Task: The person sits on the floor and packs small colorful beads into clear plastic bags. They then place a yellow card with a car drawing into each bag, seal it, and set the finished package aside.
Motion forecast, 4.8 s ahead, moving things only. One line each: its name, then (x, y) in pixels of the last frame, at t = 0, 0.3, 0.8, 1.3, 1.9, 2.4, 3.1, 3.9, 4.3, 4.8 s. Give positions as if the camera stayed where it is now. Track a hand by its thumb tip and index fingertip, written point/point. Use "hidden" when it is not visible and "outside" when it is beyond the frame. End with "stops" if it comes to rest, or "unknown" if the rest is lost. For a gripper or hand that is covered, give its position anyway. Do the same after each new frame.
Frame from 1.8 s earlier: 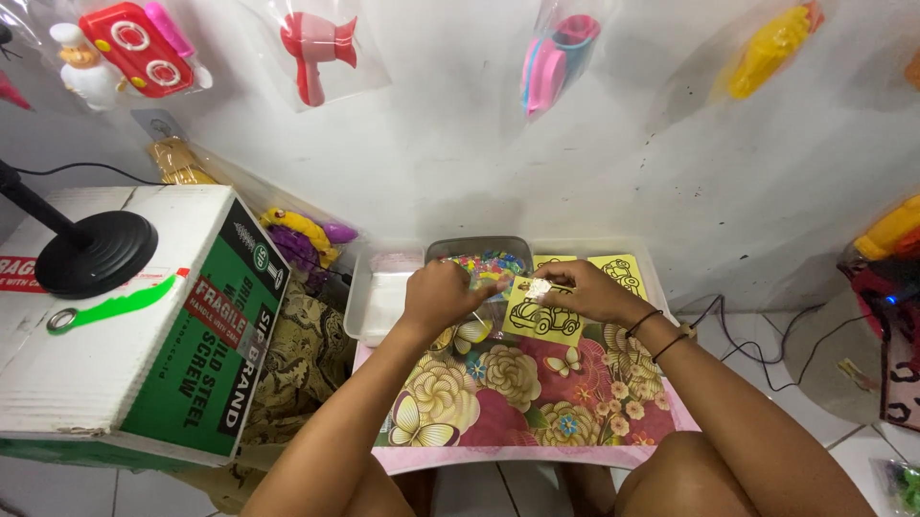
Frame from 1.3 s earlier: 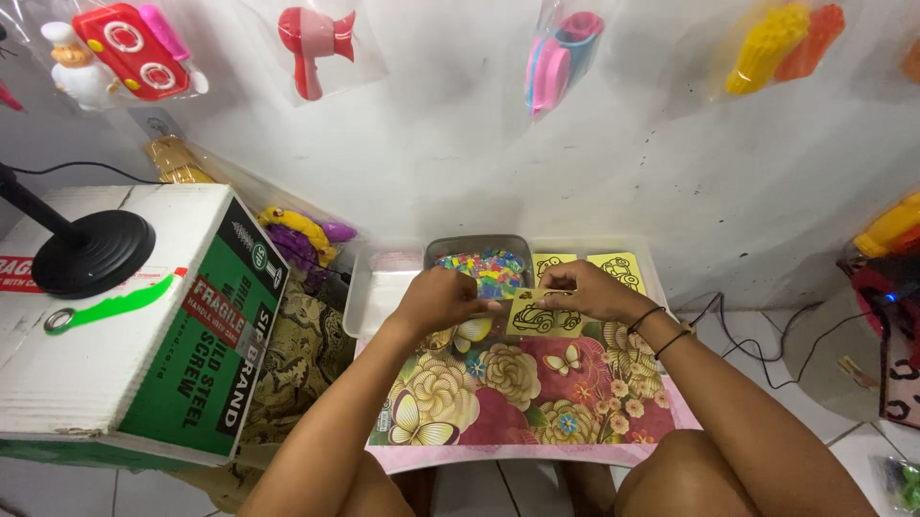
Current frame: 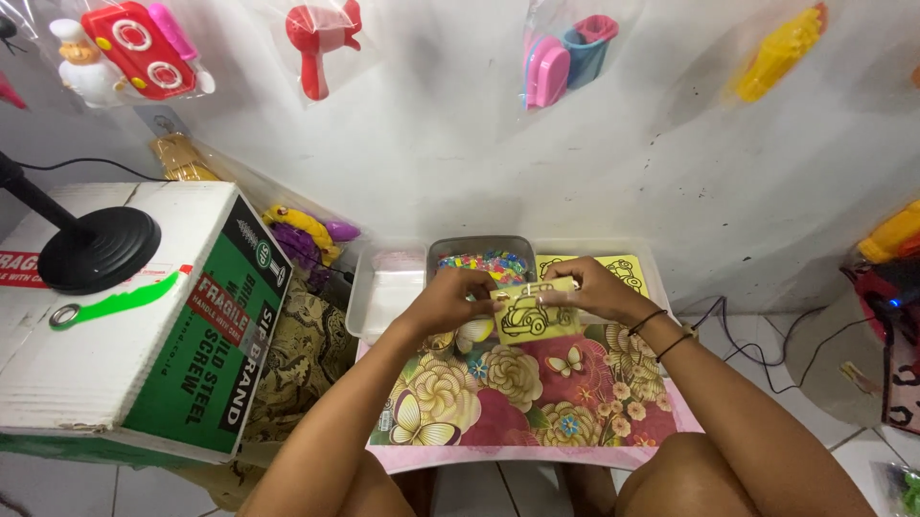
yellow card with car drawing: (533, 313) (523, 306) (515, 304) (509, 310) (502, 311) (511, 291) (509, 294) (492, 282) stops
clear plastic bag: (533, 302) (535, 299) (533, 296) (533, 300) (524, 302) (531, 287) (532, 289) (516, 277) stops
left hand: (496, 311)/(494, 298) (490, 306)/(489, 295) (488, 307)/(495, 282) (488, 311)/(496, 288) (487, 311)/(496, 288) (489, 301)/(481, 270) (481, 306)/(479, 307) (473, 297)/(454, 311) stops
right hand: (541, 301)/(551, 298) (549, 301)/(558, 300) (541, 297)/(563, 299) (536, 311)/(552, 306) (537, 309)/(541, 304) (546, 295)/(559, 297) (544, 296)/(558, 298) (578, 231)/(561, 251) (557, 253)/(552, 260) (549, 268)/(537, 259)

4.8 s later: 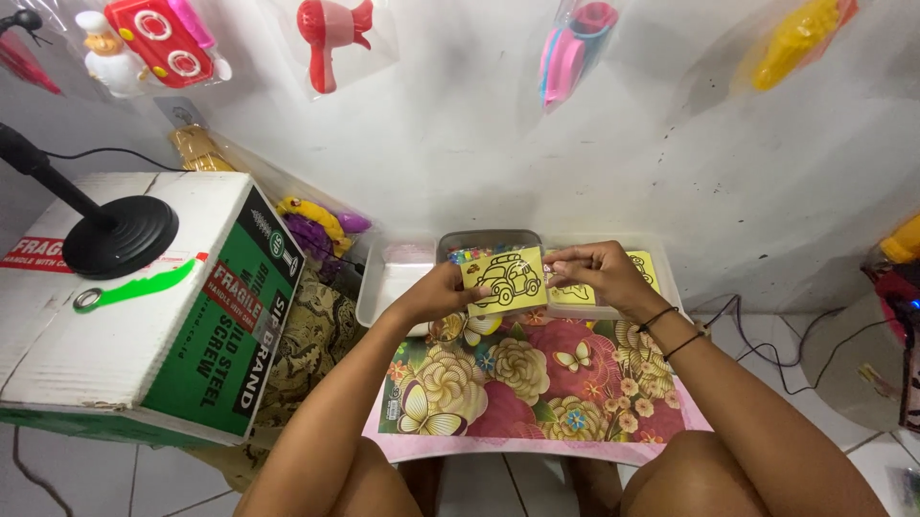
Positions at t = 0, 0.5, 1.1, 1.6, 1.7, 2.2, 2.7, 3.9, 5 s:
yellow card with car drawing: (505, 281) (501, 283) (466, 268) (441, 271) (438, 273) (428, 282) (432, 282) (462, 282) (465, 260)
clear plastic bag: (525, 277) (521, 278) (488, 262) (463, 263) (459, 265) (447, 274) (451, 274) (480, 277) (484, 251)
left hand: (485, 293)/(471, 304) (483, 290)/(475, 305) (452, 274)/(435, 301) (424, 278)/(413, 304) (423, 280)/(413, 306) (410, 286)/(401, 314) (416, 285)/(394, 318) (456, 286)/(416, 313) (456, 269)/(425, 303)
right hand: (561, 265)/(549, 255) (560, 262)/(544, 257) (553, 242)/(541, 229) (488, 332)/(467, 318) (477, 337)/(454, 323) (466, 337)/(448, 320) (458, 345)/(455, 335) (456, 346)/(451, 339) (481, 318)/(484, 316)

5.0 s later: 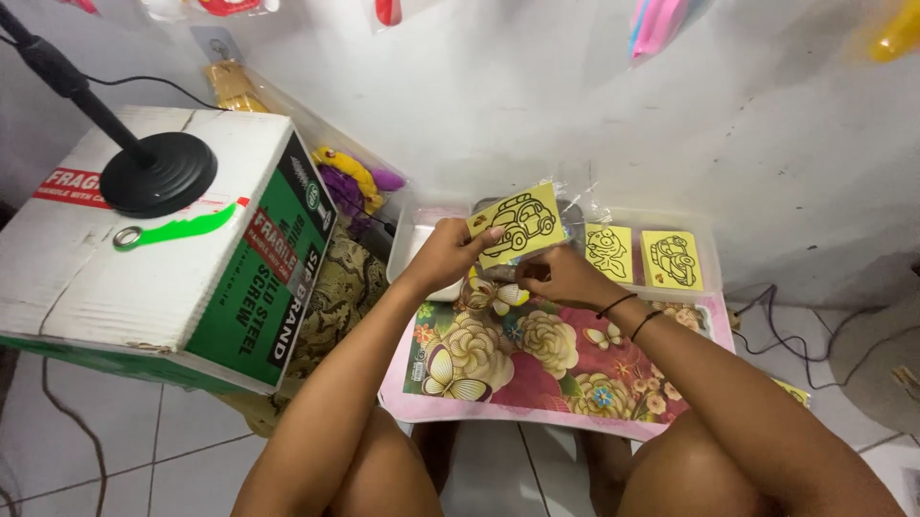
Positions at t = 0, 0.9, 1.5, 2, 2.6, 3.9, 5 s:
yellow card with car drawing: (515, 224) (543, 237) (550, 240) (538, 242) stops
clear plastic bag: (536, 215) (567, 231) (571, 237) (558, 238) (548, 241) (550, 240) (556, 243)
left hand: (505, 232)/(468, 266) (534, 243)/(487, 271) (540, 244)/(497, 270) (523, 248)/(489, 271) (518, 246)/(474, 274) (520, 248)/(474, 276) (523, 251)/(485, 275)
right hand: (521, 286)/(523, 284) (584, 325)/(580, 322) (570, 317)/(572, 321) (561, 314)/(553, 316) (557, 310)/(556, 312) (561, 313)/(556, 309) (588, 323)/(584, 317)

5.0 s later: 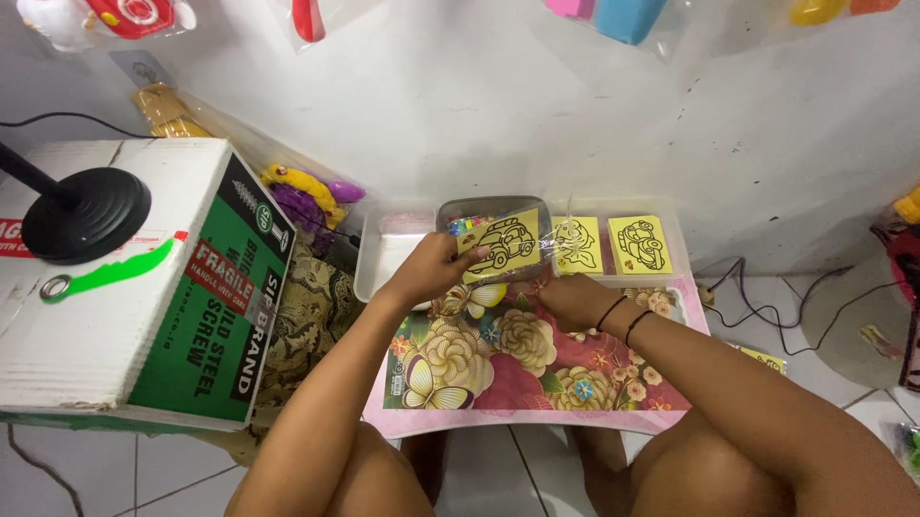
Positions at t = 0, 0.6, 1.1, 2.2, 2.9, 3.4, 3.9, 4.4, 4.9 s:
yellow card with car drawing: (499, 244) (500, 246) (502, 246) (499, 246) (500, 248) (499, 240) (515, 242) (582, 246) (586, 273)
clear plastic bag: (519, 240) (520, 240) (522, 241) (520, 240) (520, 242) (521, 232) (544, 233) (618, 240) (624, 270)
left hand: (487, 251)/(452, 278) (489, 249)/(455, 277) (489, 251)/(454, 279) (485, 251)/(456, 278) (488, 251)/(449, 281) (489, 246)/(448, 279) (495, 242)/(482, 266) (548, 247)/(555, 264) (580, 288)/(567, 272)
right hand: (563, 315)/(559, 309) (564, 319)/(559, 309) (555, 321)/(553, 315) (543, 315)/(541, 318) (541, 313)/(537, 312) (562, 268)/(568, 266) (617, 224)/(613, 213) (637, 250)/(626, 237) (631, 281)/(612, 265)

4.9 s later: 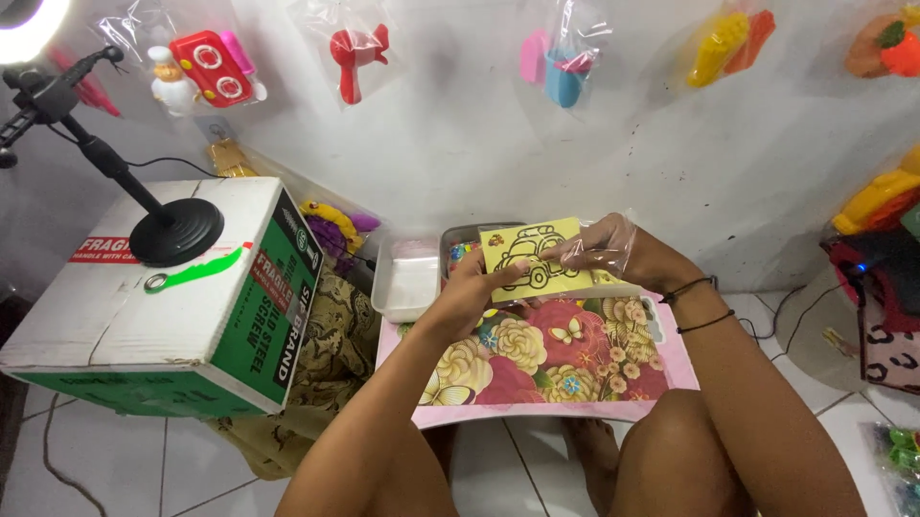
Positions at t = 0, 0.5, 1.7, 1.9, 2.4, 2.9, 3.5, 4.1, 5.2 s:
yellow card with car drawing: (533, 258) (526, 264) (505, 249) (493, 250) (468, 258) (426, 243) (429, 247) (441, 254) (480, 263)
clear plastic bag: (559, 254) (552, 260) (519, 243) (508, 244) (484, 250) (439, 229) (442, 234) (459, 244) (495, 258)
left hand: (528, 267)/(522, 261) (516, 277)/(518, 272) (494, 255)/(489, 253) (485, 257)/(479, 252) (457, 261)/(449, 251) (418, 249)/(412, 249) (420, 254)/(414, 252) (432, 260)/(422, 252) (470, 264)/(465, 251)
right hand: (563, 261)/(551, 252) (584, 262)/(574, 245) (549, 215)/(521, 248) (551, 217)/(513, 247) (526, 237)/(515, 254) (483, 286)/(478, 268) (459, 287)/(458, 286) (502, 246)/(501, 240) (517, 246)/(527, 236)

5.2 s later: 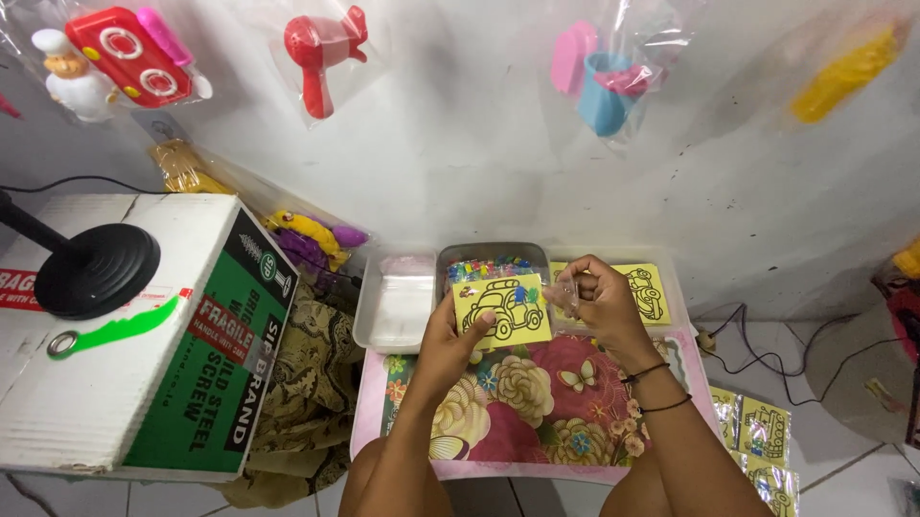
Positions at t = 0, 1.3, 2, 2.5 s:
yellow card with car drawing: (502, 312) (531, 323) (527, 332) (505, 307)
clear plastic bag: (520, 306) (548, 321) (547, 328) (523, 299)
small bunch of colorful beads: (525, 296) (524, 311) (512, 318) (480, 300)
left hand: (490, 314)/(483, 292) (510, 329)/(511, 310) (506, 326)/(514, 322) (481, 307)/(483, 304)
right hand: (549, 293)/(561, 279) (548, 316)/(547, 310) (546, 327)/(544, 322) (583, 264)/(562, 277)

